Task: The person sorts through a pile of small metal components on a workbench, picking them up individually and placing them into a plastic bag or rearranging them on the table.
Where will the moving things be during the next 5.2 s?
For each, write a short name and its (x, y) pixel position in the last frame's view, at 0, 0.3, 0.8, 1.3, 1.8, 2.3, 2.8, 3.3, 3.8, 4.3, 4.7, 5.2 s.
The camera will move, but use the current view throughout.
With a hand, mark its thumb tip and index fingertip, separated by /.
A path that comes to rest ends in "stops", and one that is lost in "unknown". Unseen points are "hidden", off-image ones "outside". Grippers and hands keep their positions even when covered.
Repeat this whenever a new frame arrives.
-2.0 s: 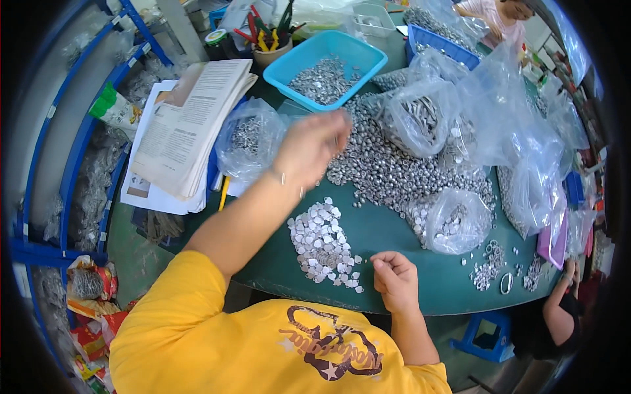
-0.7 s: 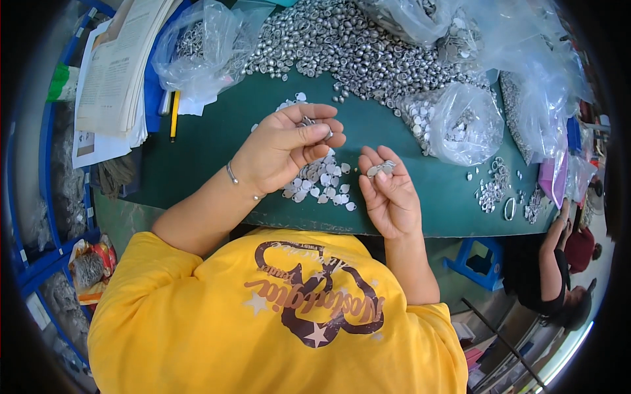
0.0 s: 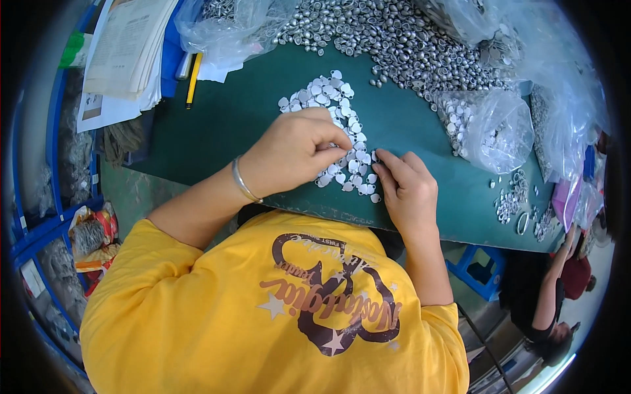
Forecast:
handful of silver leaf charms: hidden hidden hidden (336, 145) hidden hidden hidden hidden hidden hidden (329, 96) (325, 104)
silver leaf charm: (375, 156) (386, 162) hidden hidden hidden hidden hidden hidden hidden hidden hidden hidden
left hand: (340, 152)/(346, 145) (359, 162)/(363, 155) (370, 144)/(365, 140) (346, 155)/(350, 145) (351, 157)/(355, 151) (346, 163)/(355, 149) (324, 112)/(327, 120) (347, 144)/(348, 137) (355, 130)/(359, 121) (341, 96)/(344, 98) (351, 101)/(349, 96) (340, 122)/(338, 110)
right hand: (383, 165)/(383, 155) (393, 165)/(393, 161) (425, 168)/(413, 168) (382, 160)/(382, 155) (368, 171)/(372, 161) (361, 168)/(366, 162) (359, 151)/(365, 146) (367, 150)/(368, 144) (373, 132)/(376, 126) (383, 131)/(383, 128) (372, 118)/(371, 111) (354, 119)/(352, 114)

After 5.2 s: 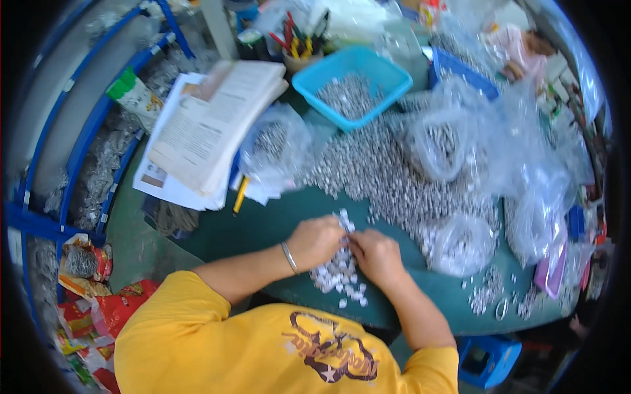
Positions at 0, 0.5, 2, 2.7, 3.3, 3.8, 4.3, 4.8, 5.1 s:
left hand: (343, 245)/(342, 237) (345, 233)/(344, 233) (339, 250)/(338, 248) (342, 255)/(340, 250) (338, 248)/(339, 242) (376, 262)/(379, 260) (328, 227)/(333, 221) (352, 269)/(358, 265) (352, 269)/(355, 265)
right hand: (353, 244)/(352, 240) (360, 248)/(358, 244) (350, 253)/(351, 246) (355, 259)/(355, 253) (363, 233)/(366, 230) (376, 237)/(365, 238) (490, 227)/(478, 227) (370, 297)/(369, 290) (372, 288)/(375, 287)

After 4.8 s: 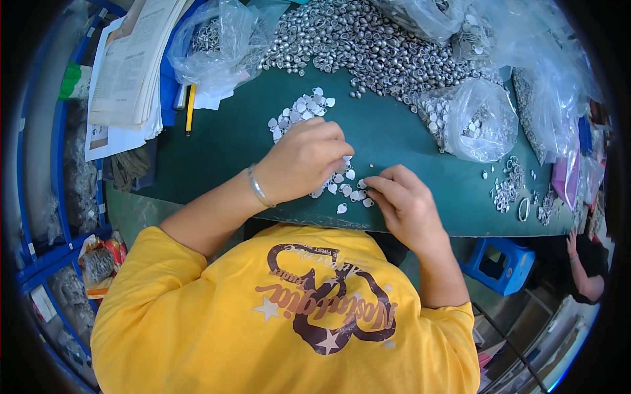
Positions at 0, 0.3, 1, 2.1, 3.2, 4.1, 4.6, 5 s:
handful of silver leaf charms: hidden hidden (327, 149) (329, 140) hidden hidden hidden (296, 151)
left hand: (343, 162)/(349, 155) (344, 162)/(346, 156) (339, 160)/(338, 151) (350, 161)/(342, 157) (339, 160)/(342, 155) (333, 162)/(336, 155) (323, 178)/(325, 168) (316, 166)/(316, 161)
right hand: (374, 195)/(371, 187) (374, 183)/(377, 181) (369, 179)/(374, 172) (380, 188)/(382, 185) (393, 182)/(392, 181) (349, 171)/(350, 165) (341, 174)/(341, 166) (366, 181)/(366, 175)

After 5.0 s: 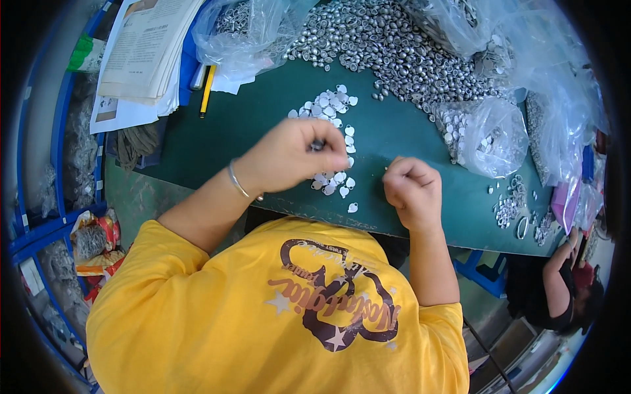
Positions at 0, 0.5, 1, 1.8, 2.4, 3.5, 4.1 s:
handful of silver leaf charms: (317, 145) (308, 136) (300, 129) (299, 134) (275, 137) (284, 133) hidden
left hand: (335, 163)/(336, 158) (336, 173)/(341, 166) (324, 136)/(326, 130) (316, 140)/(316, 133) (290, 116)/(291, 112) (308, 141)/(306, 134) (320, 149)/(318, 142)
right hand: (383, 184)/(383, 178) (362, 171)/(363, 171) (369, 149)/(366, 147) (369, 136)/(368, 139) (368, 129)/(370, 126) (343, 145)/(345, 140) (353, 148)/(354, 142)

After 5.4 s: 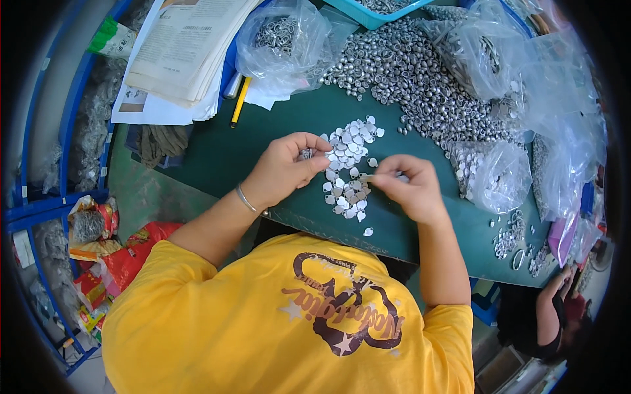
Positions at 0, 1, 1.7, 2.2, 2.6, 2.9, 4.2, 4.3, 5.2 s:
handful of silver leaf charms: (306, 155) hidden hidden hidden (305, 172) hidden (335, 167) hidden hidden
handful of silver leaf charms: (401, 177) hidden hidden hidden hidden hidden (405, 180) (408, 189) (452, 192)
left hand: (326, 162)/(325, 157) (321, 170)/(323, 171) (332, 180)/(336, 172) (329, 181)/(326, 176) (326, 167)/(327, 164) (338, 185)/(341, 177) (351, 175)/(350, 171) (348, 151)/(349, 153) (397, 146)/(404, 110)
right hand: (376, 178)/(379, 180) (382, 163)/(389, 157) (371, 186)/(371, 181) (369, 196)/(371, 189) (373, 194)/(375, 189) (374, 194)/(377, 188) (390, 170)/(391, 165) (403, 168)/(393, 172) (476, 160)/(457, 182)

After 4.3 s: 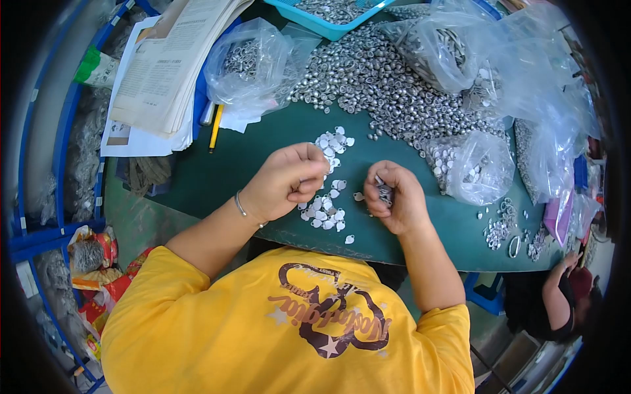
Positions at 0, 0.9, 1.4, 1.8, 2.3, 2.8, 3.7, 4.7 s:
handful of silver leaf charms: (385, 193) (427, 190) (505, 170) hidden hidden hidden hidden hidden
silver leaf charm: hidden (359, 196) (359, 196) (359, 196) (359, 196) (364, 185) (382, 206) hidden
left hand: (317, 164)/(319, 165) (362, 153)/(365, 117) (311, 141)/(315, 121) (321, 155)/(326, 148) (338, 185)/(341, 179) (336, 193)/(337, 185) (340, 201)/(341, 193) (330, 202)/(331, 195)
right hand: (376, 173)/(367, 179) (449, 155)/(430, 179) (536, 161)/(523, 156) (505, 165)/(516, 153) (371, 186)/(372, 180) (373, 190)/(375, 180) (367, 211)/(372, 207) (362, 213)/(365, 215)

